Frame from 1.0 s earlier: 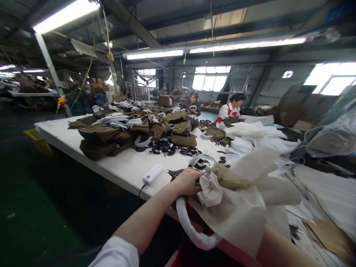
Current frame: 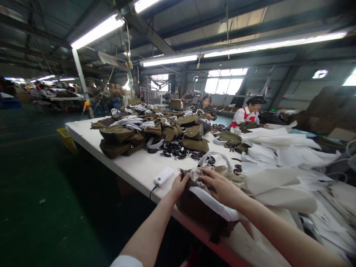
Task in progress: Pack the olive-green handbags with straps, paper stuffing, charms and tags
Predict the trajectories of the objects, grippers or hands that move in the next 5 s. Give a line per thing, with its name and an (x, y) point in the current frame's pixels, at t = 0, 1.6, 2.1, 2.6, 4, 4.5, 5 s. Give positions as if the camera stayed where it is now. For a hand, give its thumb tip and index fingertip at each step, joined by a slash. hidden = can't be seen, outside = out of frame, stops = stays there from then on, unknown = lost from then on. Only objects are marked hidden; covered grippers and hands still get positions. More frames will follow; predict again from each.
olive-green handbag with white-wrapped handles: (205, 208) (212, 214) (215, 201) (216, 214) (210, 202) (215, 212) (219, 211)
beige stuffing paper: (222, 182) (259, 182) (265, 189) (259, 186) (263, 194) (210, 199) (223, 194)
left hand: (187, 173)/(189, 172) (211, 177)/(210, 180) (239, 198)/(236, 188) (237, 218)/(247, 206) (220, 193)/(225, 193) (236, 198)/(236, 187) (236, 188)/(236, 189)

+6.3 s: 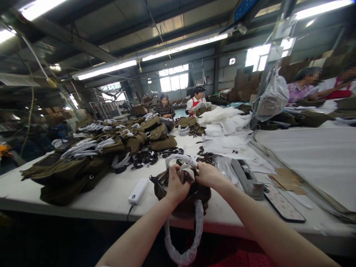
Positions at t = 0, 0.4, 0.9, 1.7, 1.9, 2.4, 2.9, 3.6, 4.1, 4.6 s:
beige stuffing paper: (185, 175) (193, 180) (194, 182) (191, 176) (192, 179) (175, 179) (189, 186) (174, 188) hidden hidden
right hand: (196, 176)/(196, 171) (201, 172)/(199, 173) (198, 173)/(200, 174) (202, 181)/(203, 176) (203, 179)/(206, 178) (203, 180)/(202, 180) (203, 177)/(203, 175) (184, 194)/(178, 189) (183, 178)/(181, 181) (207, 172)/(206, 175)

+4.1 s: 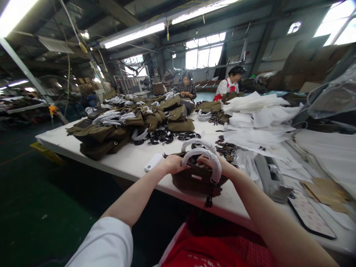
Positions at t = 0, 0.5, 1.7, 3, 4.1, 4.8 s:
olive-green handbag with white-wrapped handles: (197, 177) (201, 178) (206, 182) (208, 180) (220, 186) (213, 181)
left hand: (190, 168)/(185, 168) (208, 154)/(210, 164) (207, 167)/(200, 172) (205, 162)/(202, 163) (224, 167)/(221, 165) (215, 153)/(211, 154)
right hand: (201, 161)/(198, 164) (230, 161)/(227, 164) (242, 169)/(238, 170) (226, 167)/(226, 174) (232, 179)/(230, 162) (258, 165)/(256, 165)

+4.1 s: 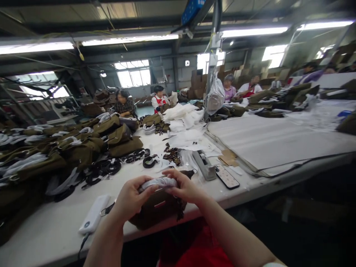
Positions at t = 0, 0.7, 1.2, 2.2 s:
olive-green handbag with white-wrapped handles: (159, 205) (151, 205) (146, 201) (146, 209)
clear plastic wrapping strip: hidden (187, 162) (192, 167) (157, 196)
left hand: (156, 185)/(156, 182) (147, 174)/(146, 174) (142, 166)/(143, 169) (136, 168)/(128, 165)
right hand: (167, 191)/(164, 175) (192, 161)/(191, 161) (189, 155)/(191, 158) (154, 188)/(151, 184)

